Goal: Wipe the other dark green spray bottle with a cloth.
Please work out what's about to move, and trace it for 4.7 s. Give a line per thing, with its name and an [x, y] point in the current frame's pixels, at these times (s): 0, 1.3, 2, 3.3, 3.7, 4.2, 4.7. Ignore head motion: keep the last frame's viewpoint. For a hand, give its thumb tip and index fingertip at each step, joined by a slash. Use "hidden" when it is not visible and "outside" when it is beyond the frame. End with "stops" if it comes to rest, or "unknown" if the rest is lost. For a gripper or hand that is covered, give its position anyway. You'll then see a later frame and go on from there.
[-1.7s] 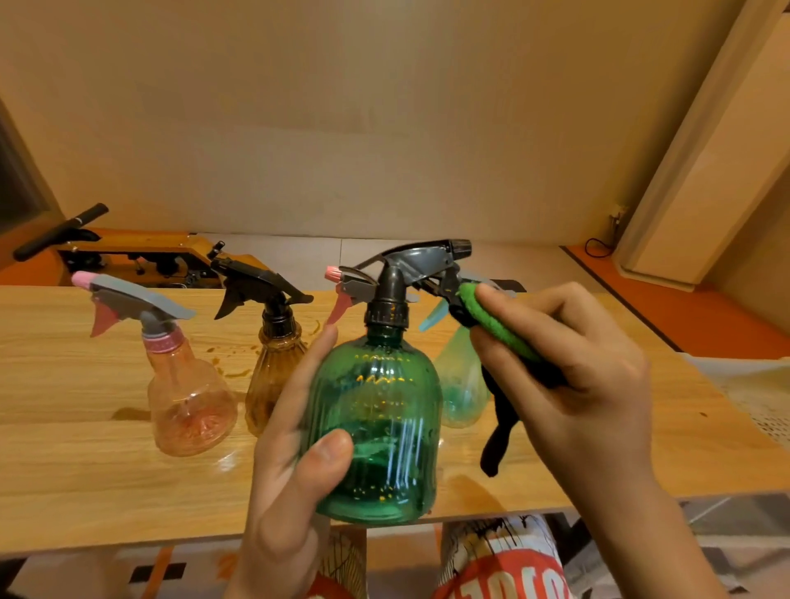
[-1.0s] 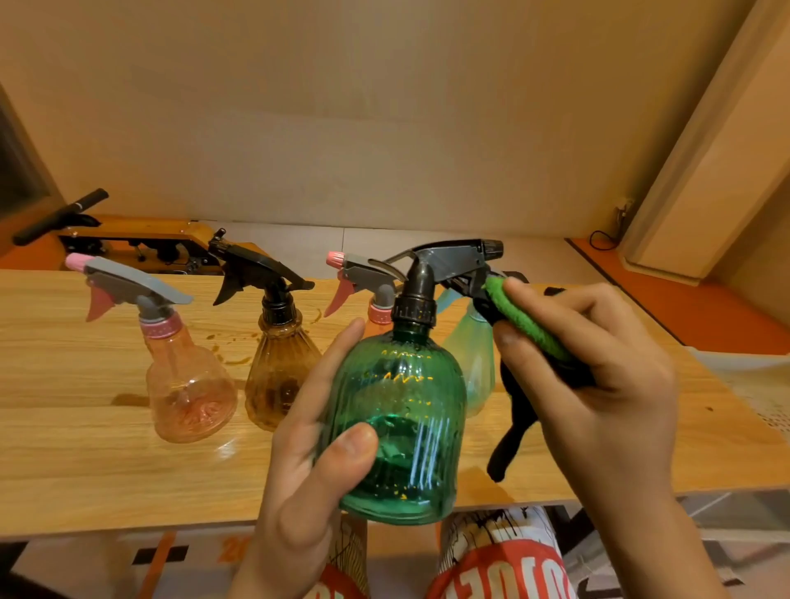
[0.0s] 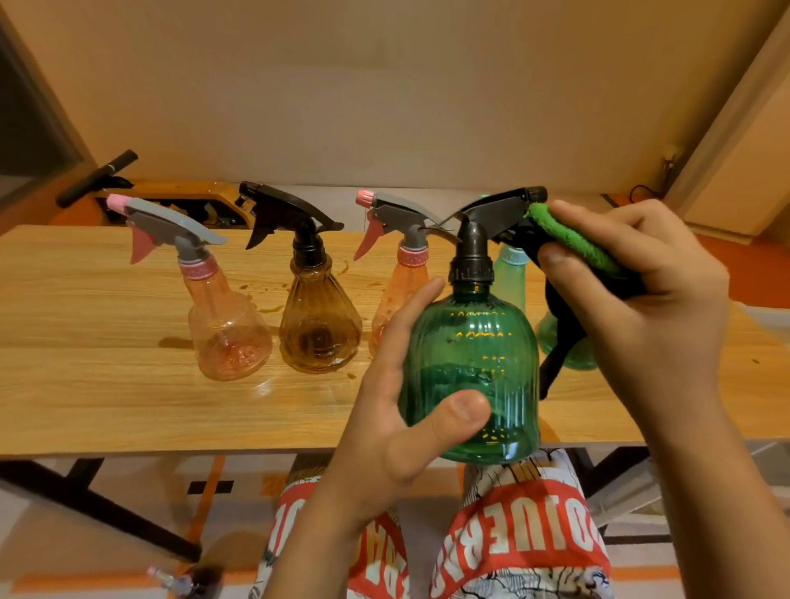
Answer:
green and black cloth: [571, 253] [569, 239] [547, 241] [525, 297] [513, 260] [546, 250] [559, 258]
left hand: [480, 401]/[447, 282] [468, 404]/[457, 292] [469, 402]/[454, 287] [455, 394]/[439, 282] [472, 403]/[458, 287] [471, 402]/[450, 284] [462, 381]/[427, 274]
right hand: [551, 249]/[571, 194] [550, 235]/[559, 191] [525, 238]/[530, 201] [498, 293]/[487, 252] [492, 252]/[499, 213] [520, 243]/[525, 205] [535, 257]/[535, 219]

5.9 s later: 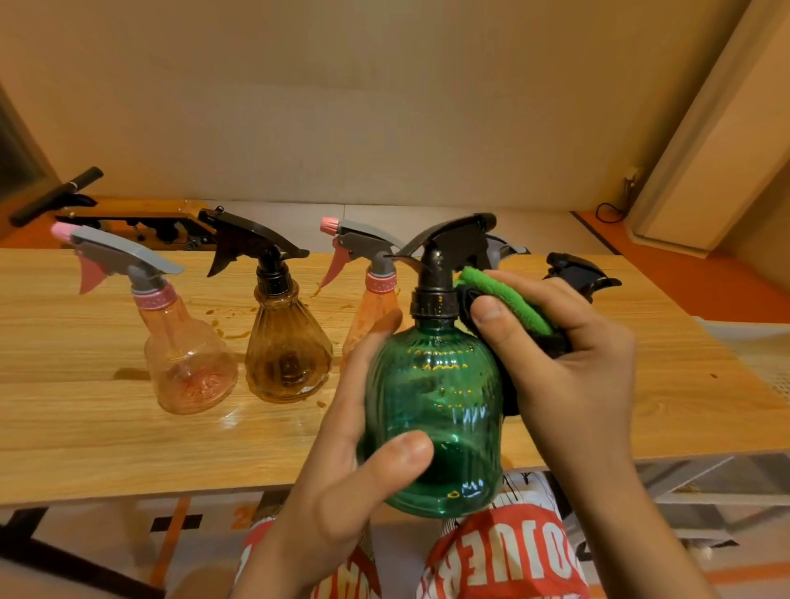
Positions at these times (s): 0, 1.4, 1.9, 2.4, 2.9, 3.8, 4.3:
dark green ribbed spray bottle: [436, 401] [408, 408] [404, 414] [406, 423] [406, 421] [444, 429] [438, 437]
green and black cloth: [512, 309] [508, 312] [516, 280] [493, 311] [502, 293] [508, 307] [497, 311]
left hand: [432, 448]/[425, 337] [436, 483]/[405, 352] [429, 477]/[405, 352] [430, 478]/[412, 345] [434, 478]/[418, 342] [467, 484]/[427, 329] [422, 468]/[424, 345]
right hand: [485, 307]/[485, 275] [480, 308]/[471, 265] [482, 274]/[472, 246] [469, 309]/[459, 265] [474, 289]/[465, 254] [490, 302]/[493, 259] [485, 310]/[483, 271]

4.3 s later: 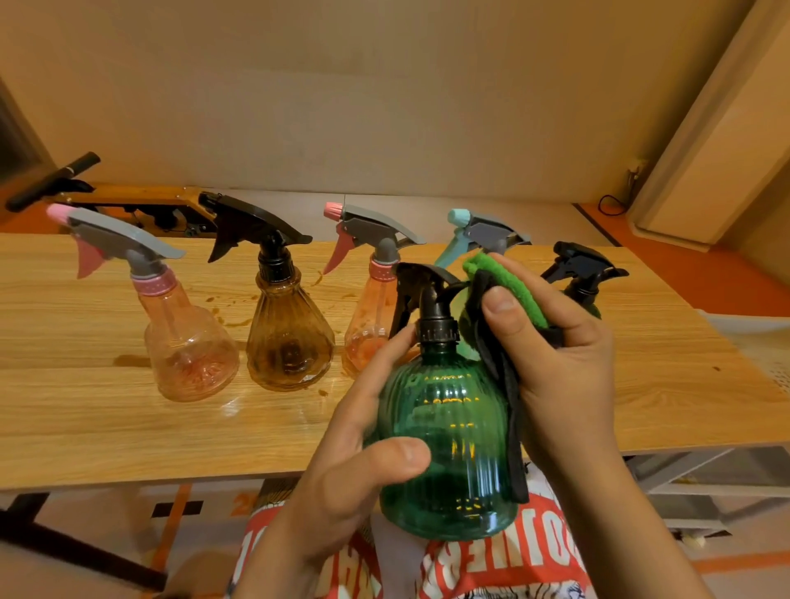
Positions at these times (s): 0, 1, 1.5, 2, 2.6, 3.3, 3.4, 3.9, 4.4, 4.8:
dark green ribbed spray bottle: [444, 426] [419, 400] [414, 405] [406, 401] [401, 405] [403, 406] [415, 412] [431, 419] [408, 409] [432, 420]
green and black cloth: [506, 299] [473, 318] [476, 312] [463, 306] [469, 288] [447, 309] [455, 296] [472, 287] [467, 298] [483, 297]
left hand: [428, 457]/[431, 333] [467, 435]/[416, 307] [445, 447]/[412, 308] [428, 441]/[400, 304] [430, 448]/[402, 304] [433, 449]/[408, 311] [445, 459]/[425, 319] [457, 475]/[448, 329] [441, 466]/[424, 322] [459, 475]/[448, 334]
right hand: [494, 297]/[492, 258] [452, 315]/[452, 277] [451, 309]/[450, 273] [438, 305]/[440, 268] [447, 283]/[446, 247] [423, 307]/[414, 277] [436, 290]/[434, 262] [449, 282]/[452, 254] [446, 294]/[445, 266] [462, 293]/[460, 257]

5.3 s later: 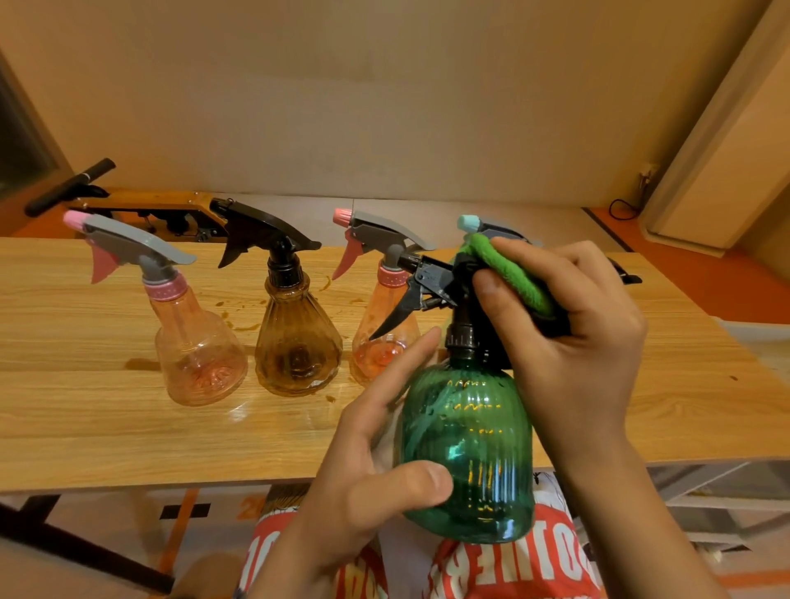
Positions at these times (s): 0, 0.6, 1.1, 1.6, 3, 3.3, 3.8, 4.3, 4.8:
dark green ribbed spray bottle: [467, 432] [450, 425] [455, 428] [446, 424] [449, 409] [447, 408] [427, 405] stops
green and black cloth: [512, 284] [509, 308] [519, 305] [512, 344] [521, 333] [515, 315] [506, 358] [501, 353] [501, 366]
left hand: [451, 475]/[449, 337] [463, 461]/[445, 332] [491, 481]/[468, 347] [487, 462]/[465, 366] [435, 413]/[431, 337] [502, 475]/[444, 332] [434, 422]/[420, 319] [439, 426]/[427, 321] [441, 424]/[431, 324]
right hand: [492, 276]/[503, 240] [485, 303]/[490, 268] [494, 304]/[491, 272] [485, 340]/[483, 301] [496, 328]/[498, 308] [497, 313]/[499, 289] [480, 359]/[474, 329] [473, 353]/[467, 324] [475, 368]/[473, 336]

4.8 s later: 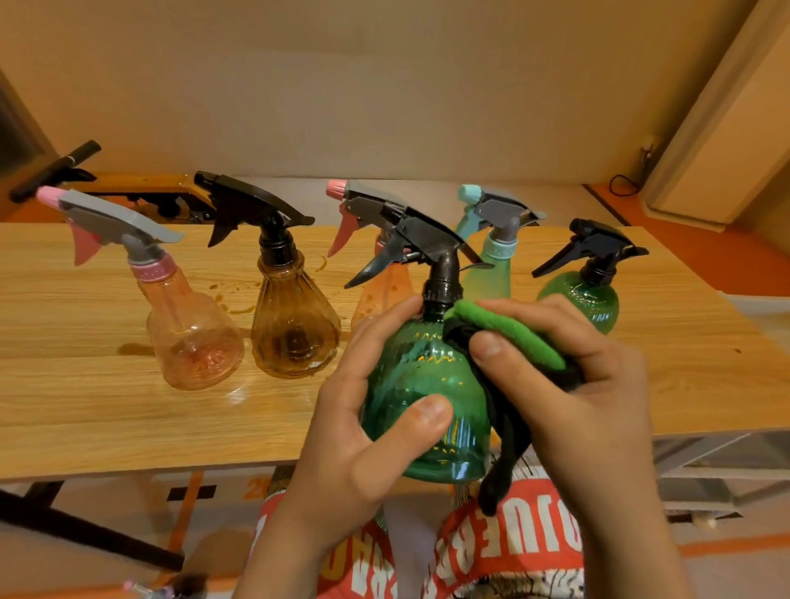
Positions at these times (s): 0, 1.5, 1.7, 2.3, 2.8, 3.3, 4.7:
dark green ribbed spray bottle: [428, 383] [429, 383] [437, 386] [447, 389] [453, 387] [453, 382] [448, 364]
green and black cloth: [506, 341] [514, 353] [522, 336] [528, 341] [532, 339] stops
left hand: [444, 401]/[432, 299] [444, 417]/[419, 299] [467, 427]/[431, 298] [483, 425]/[446, 300] [490, 427]/[449, 296] [464, 416]/[431, 301] [450, 401]/[422, 293]
right hand: [479, 344]/[476, 310] [482, 355]/[482, 323] [494, 335]/[489, 308] [501, 345]/[495, 317] [509, 336]/[506, 306] [512, 330]/[512, 307] [522, 333]/[518, 303]

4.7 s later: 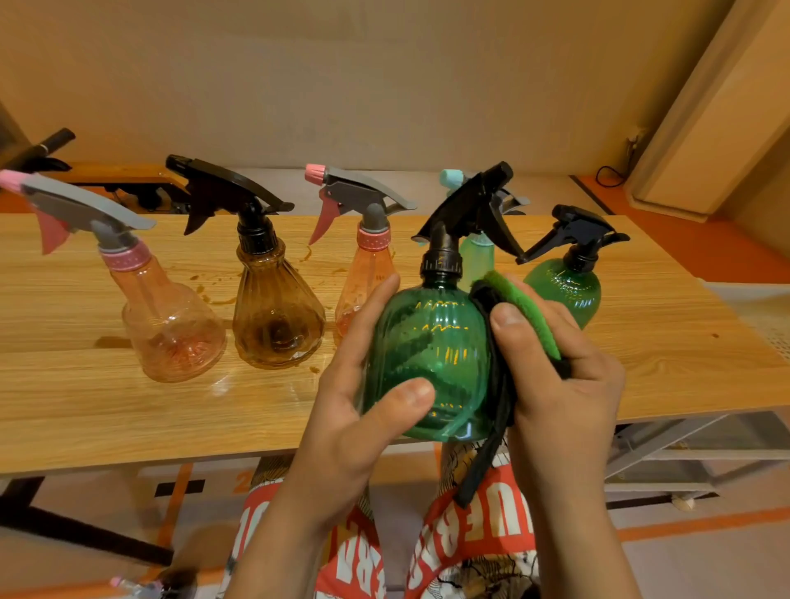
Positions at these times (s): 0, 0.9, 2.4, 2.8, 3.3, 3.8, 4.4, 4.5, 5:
dark green ribbed spray bottle: [430, 350] [419, 348] [425, 350] [428, 346] [441, 350] [452, 353] [439, 347] stops
green and black cloth: [515, 319] [499, 337] [518, 329] [516, 321] [532, 310] [543, 320] [533, 315] stops
left hand: [431, 386]/[404, 279] [461, 394]/[418, 278] [452, 407]/[413, 282] [460, 402]/[421, 282] [478, 413]/[435, 281] [446, 403]/[416, 285] [481, 412]/[426, 273] [466, 406]/[428, 276] [466, 394]/[425, 276]
right hand: [503, 317]/[500, 288] [482, 333]/[487, 292] [501, 322]/[502, 282] [496, 322]/[497, 283] [502, 313]/[508, 273] [523, 321]/[523, 277] [507, 309]/[512, 272] stops

